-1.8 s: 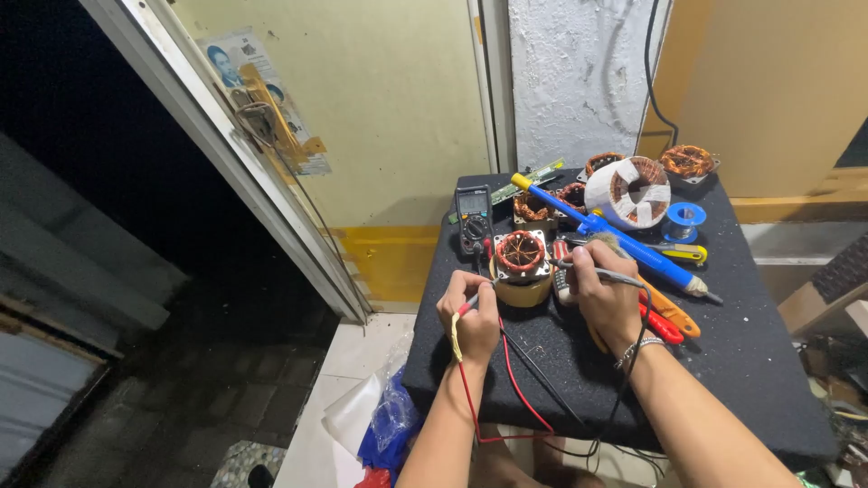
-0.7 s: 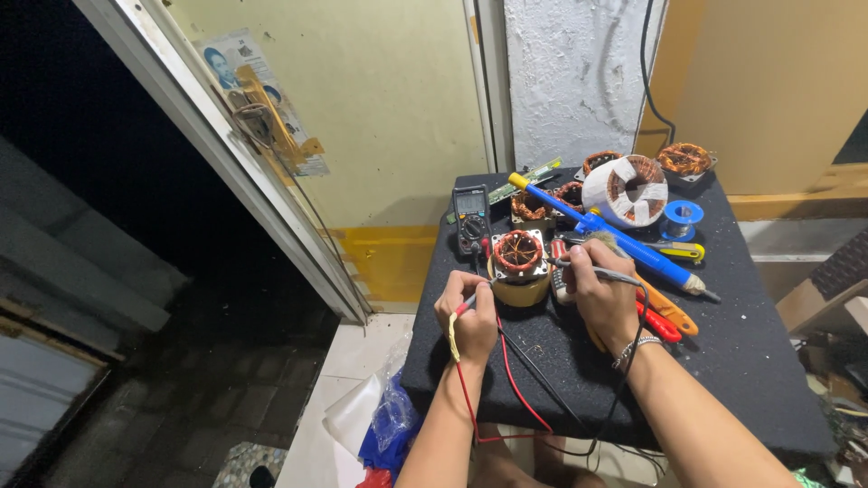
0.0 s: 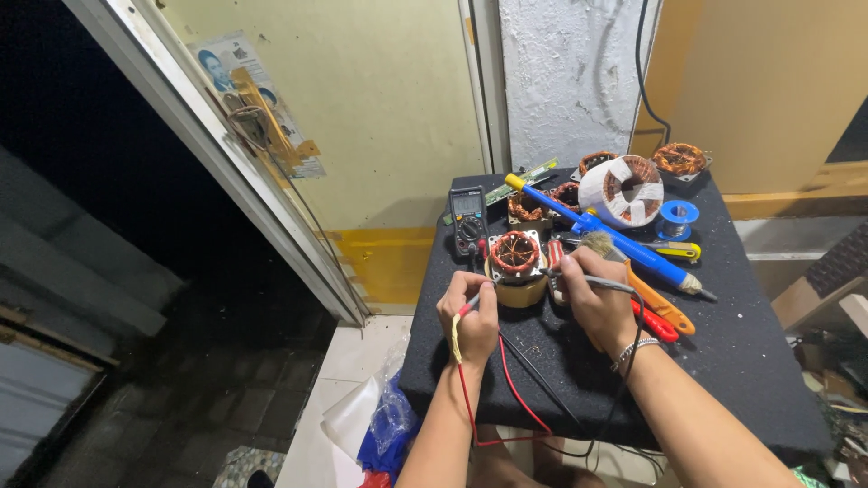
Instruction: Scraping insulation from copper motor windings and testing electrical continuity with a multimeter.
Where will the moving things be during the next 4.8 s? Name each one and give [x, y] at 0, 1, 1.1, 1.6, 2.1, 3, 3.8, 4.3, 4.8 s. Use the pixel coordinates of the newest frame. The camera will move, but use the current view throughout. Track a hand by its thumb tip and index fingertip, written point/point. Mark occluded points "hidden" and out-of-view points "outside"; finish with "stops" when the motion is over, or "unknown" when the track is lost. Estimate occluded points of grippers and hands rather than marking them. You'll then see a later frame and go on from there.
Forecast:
black multimeter probe with grey handle: [591, 279] [591, 278] [592, 278] [594, 274] [594, 273] [594, 273] [588, 273] [584, 269] [576, 269]
right hand: [568, 254]/[556, 274] [569, 253]/[558, 272] [568, 253]/[557, 273] [574, 249]/[561, 269] [573, 247]/[562, 271] [572, 246]/[563, 271] [566, 244]/[559, 262] [557, 249]/[550, 251] [553, 253]/[550, 243]

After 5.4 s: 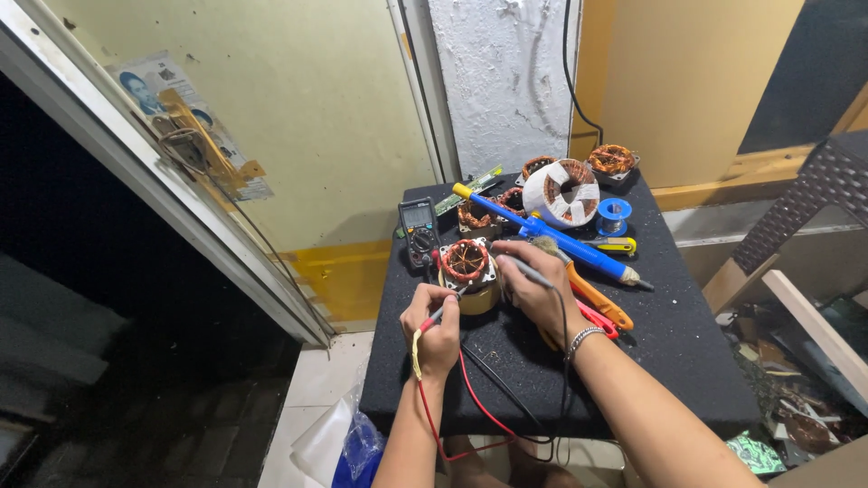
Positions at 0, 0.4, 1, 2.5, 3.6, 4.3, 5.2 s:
red multimeter probe with taped handle: [429, 323] [429, 323] [429, 324] [482, 342] [495, 357] stops
black multimeter probe with grey handle: [525, 268] [532, 263] [532, 262] [513, 300] stops
red-handled cutters: [591, 317] [591, 317] [591, 317] [591, 317] [543, 277] [565, 243] [534, 265]
orange-handled brush: [587, 290] [587, 290] [587, 290] [587, 290] [608, 290] [589, 279] [589, 279]
left hand: [448, 299]/[452, 300] [448, 299]/[453, 301] [448, 300]/[452, 300] [498, 333]/[498, 316] [501, 279]/[452, 244] [487, 277]/[464, 237] [493, 272]/[472, 239]
right hand: [500, 257]/[491, 243] [505, 250]/[497, 237] [506, 249]/[499, 237] [571, 235]/[556, 214] [544, 289]/[553, 278] [517, 240]/[494, 223] [510, 274]/[504, 261]

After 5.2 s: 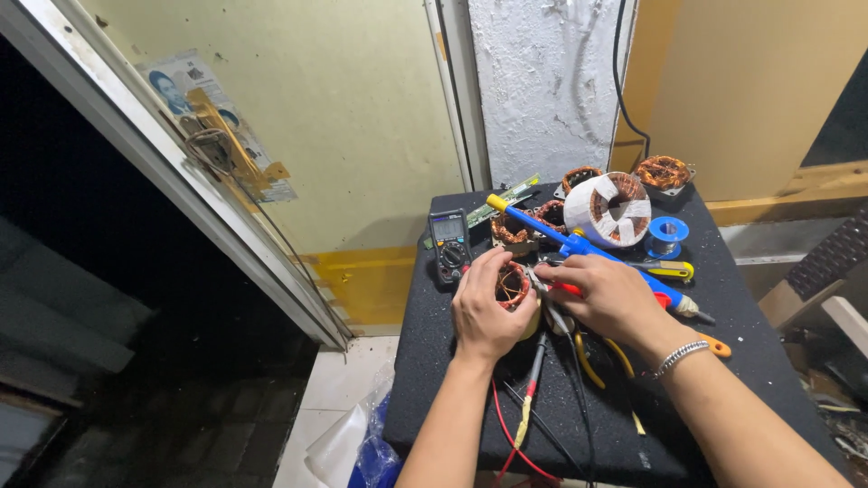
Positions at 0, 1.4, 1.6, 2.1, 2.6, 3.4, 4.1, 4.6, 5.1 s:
red-handled cutters: [580, 289] [618, 323] [623, 323] [634, 293] [647, 260] [636, 260] stops
left hand: [533, 294]/[511, 257] [533, 291]/[511, 256] [534, 290]/[513, 257] [535, 303]/[519, 261] [529, 311]/[502, 250] stops
right hand: [550, 295]/[542, 280] [540, 295]/[539, 280] [539, 294]/[539, 279] [584, 264]/[581, 245] [565, 262]/[557, 258] [545, 274]/[558, 278] stops

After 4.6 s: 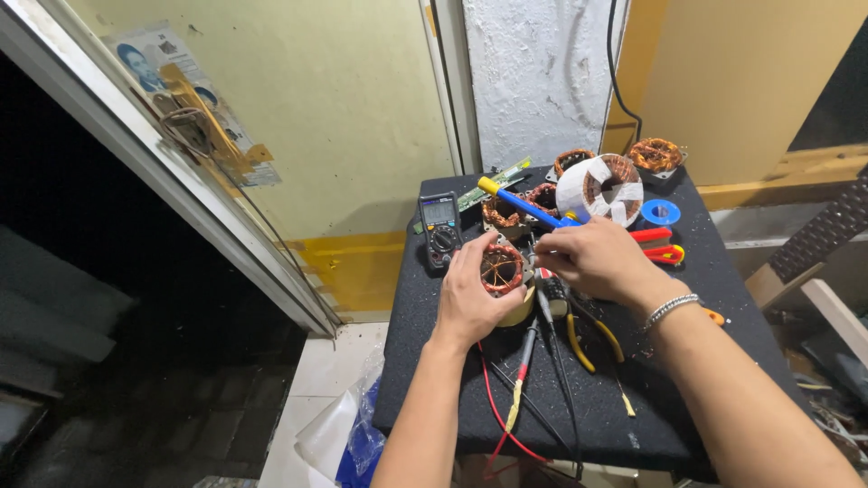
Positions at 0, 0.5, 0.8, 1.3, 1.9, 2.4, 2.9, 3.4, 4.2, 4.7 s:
red-handled cutters: [631, 244] [630, 245] [628, 244] [625, 245] [625, 244] [630, 248] [637, 251] [642, 259] [593, 248] [592, 250]
right hand: [536, 262]/[547, 261] [534, 261]/[547, 259] [531, 260]/[546, 259] [528, 259]/[541, 258] [530, 258]/[544, 257] [536, 259]/[545, 258] [541, 257]/[553, 259] [551, 257]/[554, 253] [555, 230]/[554, 226] [594, 202]/[579, 208]

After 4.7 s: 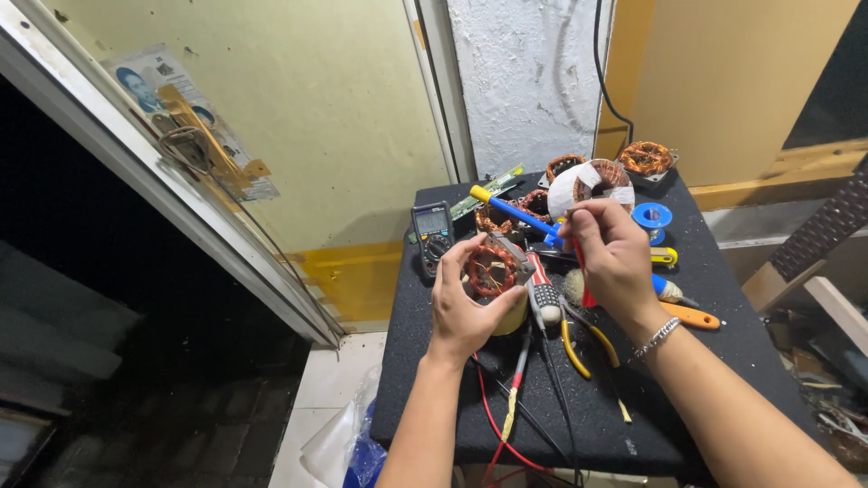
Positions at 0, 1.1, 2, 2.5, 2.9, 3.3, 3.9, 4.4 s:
square motor stator with reddish copper windings: [495, 268] [497, 269] [465, 259] [492, 277] [486, 277] stops
red-handled cutters: [580, 258] [565, 240] [553, 242] [556, 246] [562, 262] [562, 262] [564, 269] [592, 278]
left hand: [521, 291]/[476, 240] [531, 284]/[483, 244] [462, 251]/[462, 245] [484, 268]/[477, 267] [475, 272]/[459, 257] [468, 268]/[462, 252] [475, 268]/[466, 255] [470, 275]/[465, 255]
right hand: [580, 210]/[566, 216] [547, 233]/[539, 225] [533, 241]/[527, 231] [540, 243]/[534, 232] [533, 256]/[530, 252] [532, 257]/[529, 253] [533, 267]/[533, 265] [522, 262]/[530, 268]

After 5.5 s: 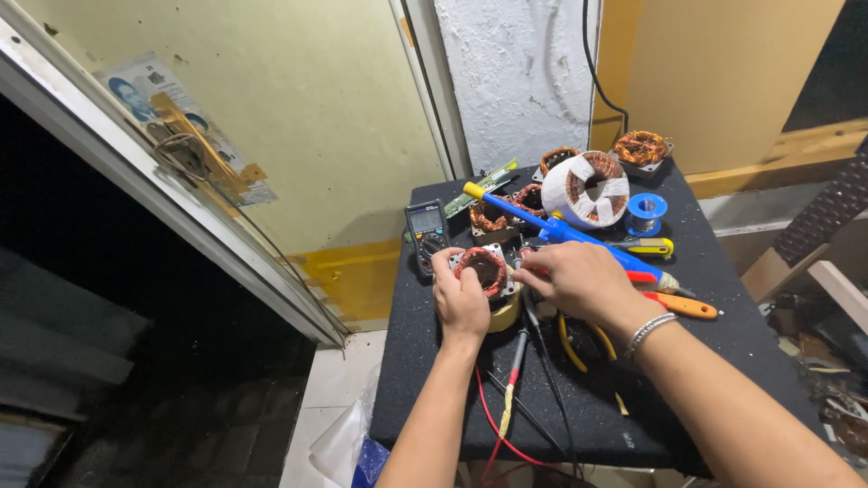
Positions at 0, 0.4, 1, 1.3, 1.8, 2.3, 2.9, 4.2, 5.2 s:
right hand: [521, 272]/[532, 276] [519, 263]/[532, 269] [517, 260]/[534, 267] [514, 254]/[530, 261] [517, 247]/[528, 251] [516, 247]/[531, 254] [519, 246]/[532, 252] [521, 268]/[532, 271] [521, 268]/[532, 271]

